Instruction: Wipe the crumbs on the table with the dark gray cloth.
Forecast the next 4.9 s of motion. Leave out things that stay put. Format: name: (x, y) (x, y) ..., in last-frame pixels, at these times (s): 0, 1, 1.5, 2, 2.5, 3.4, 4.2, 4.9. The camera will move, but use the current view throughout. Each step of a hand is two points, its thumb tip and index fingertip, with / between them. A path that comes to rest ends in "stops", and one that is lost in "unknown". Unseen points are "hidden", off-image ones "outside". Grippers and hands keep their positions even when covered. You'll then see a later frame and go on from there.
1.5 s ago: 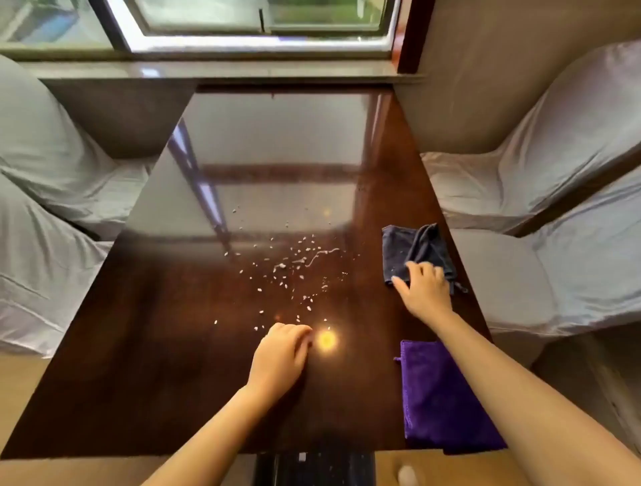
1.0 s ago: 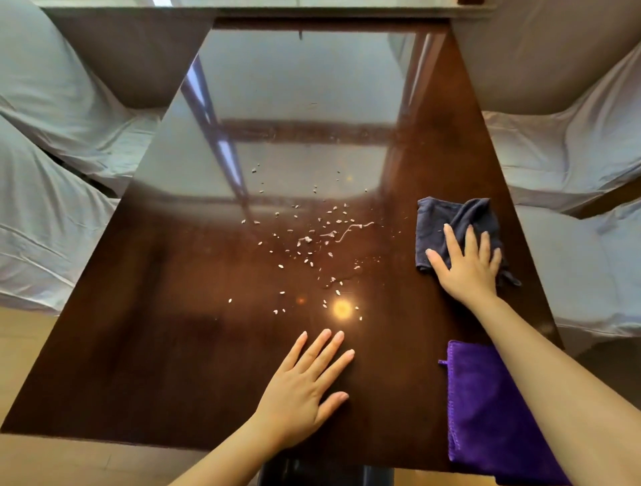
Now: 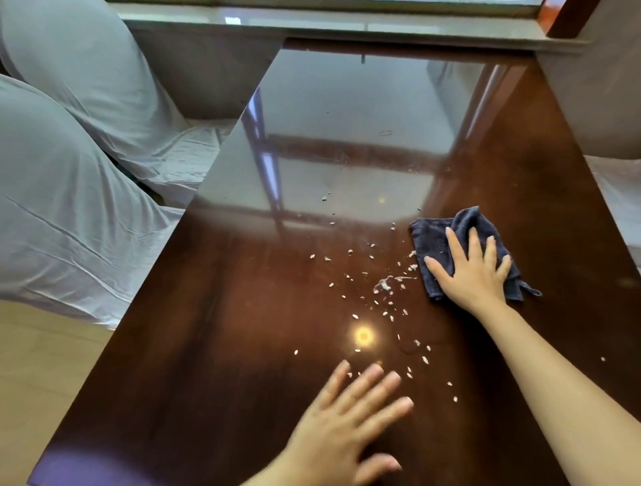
dark gray cloth: (464, 255) (440, 228) (337, 192) (352, 267) (364, 358) (335, 365) (435, 314) (374, 373)
white crumbs: (386, 288) (382, 295) (382, 295) (393, 332) (390, 406) (388, 400) outside outside
left hand: (397, 452)/(404, 394) (289, 248)/(281, 221) (285, 247)/(278, 220) (283, 248)/(276, 221) (277, 281)/(270, 253) (260, 311)/(254, 280) (290, 347)/(280, 311) (277, 366)/(270, 328)
right hand: (429, 256)/(451, 229) (421, 229)/(432, 203) (330, 203)/(320, 182) (344, 283)/(326, 259) (361, 359)/(341, 337) (330, 383)/(307, 362) (440, 334)/(427, 302) (391, 395)/(383, 359)

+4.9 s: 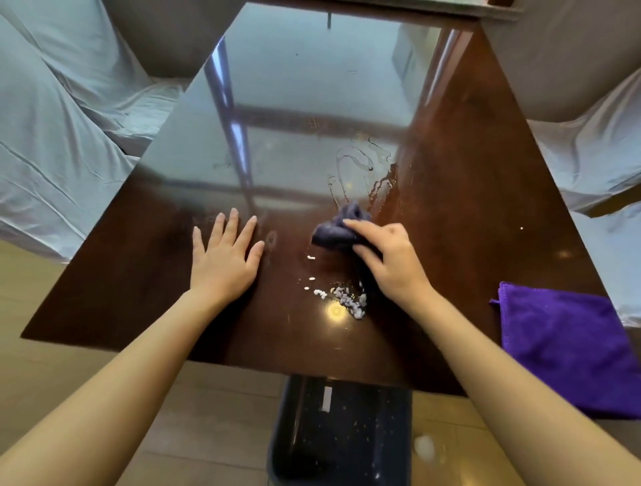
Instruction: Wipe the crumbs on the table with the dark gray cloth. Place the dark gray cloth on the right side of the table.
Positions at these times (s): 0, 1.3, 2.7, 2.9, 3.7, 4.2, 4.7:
dark gray cloth: (344, 230) (355, 391) (399, 415) (406, 411) (415, 453) (562, 294) (560, 238)
left hand: (258, 241)/(251, 213) (263, 272)/(252, 239) (269, 275)/(261, 243) (268, 275)/(261, 244) (350, 309)/(359, 259) (531, 293)/(563, 242) (550, 248)/(543, 224)
right hand: (357, 246)/(350, 218) (358, 426)/(338, 393) (379, 420)/(392, 402) (383, 409)/(398, 396) (413, 460)/(415, 423) (557, 302)/(602, 234) (585, 247)/(580, 228)

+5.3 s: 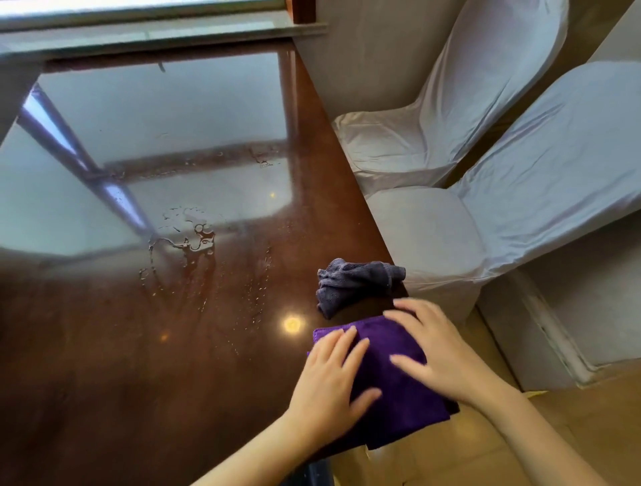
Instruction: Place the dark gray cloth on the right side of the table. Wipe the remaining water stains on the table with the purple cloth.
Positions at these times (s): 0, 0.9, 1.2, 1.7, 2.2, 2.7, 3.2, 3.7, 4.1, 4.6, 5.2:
purple cloth: (383, 379) (255, 275) (254, 262) (243, 228) (185, 210) (209, 195) (149, 161) (130, 198) (138, 274) (141, 242) (83, 202)
left hand: (380, 391)/(368, 336) (237, 295)/(238, 270) (250, 277)/(252, 248) (89, 230)/(80, 212) (88, 231)/(80, 214) (87, 230)/(78, 213) (85, 231)/(75, 213) (85, 232)/(78, 214) (79, 261)/(66, 240) (75, 273)/(61, 250) (72, 273)/(58, 249)
right hand: (388, 355)/(384, 307) (270, 291)/(263, 272) (266, 275)/(270, 255) (231, 236)/(243, 213) (172, 219)/(183, 198) (206, 204)/(211, 183) (135, 160)/(147, 148) (122, 205)/(118, 191) (127, 292)/(121, 270) (148, 247)/(146, 232) (65, 208)/(68, 197)

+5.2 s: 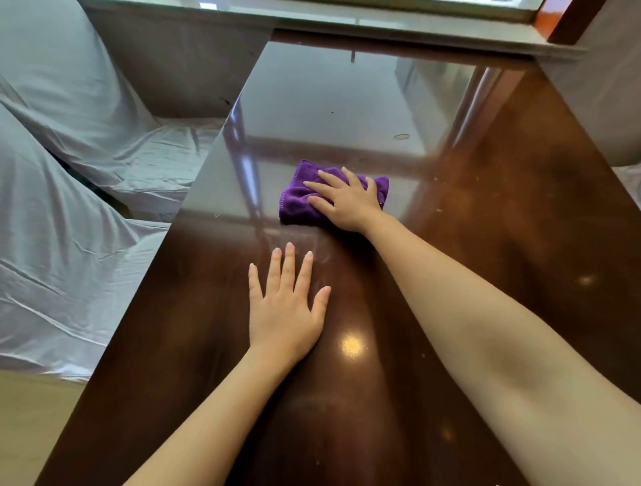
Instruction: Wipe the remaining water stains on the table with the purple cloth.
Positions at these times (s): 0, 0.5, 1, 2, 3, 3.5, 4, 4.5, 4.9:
purple cloth: (329, 194) (355, 270) (434, 435) outside outside (565, 376) outside outside outside
left hand: (325, 286)/(306, 247) (310, 306)/(284, 264) (322, 334)/(298, 290) (342, 367)/(322, 317) (337, 456)/(310, 396) (334, 477)/(306, 415) (336, 478)/(307, 414) outside/(313, 449) outside/(294, 463)
right hand: (310, 195)/(307, 181) (338, 291)/(323, 265) (421, 467)/(394, 421) outside outside (548, 385)/(537, 351) outside outside/(494, 468) outside

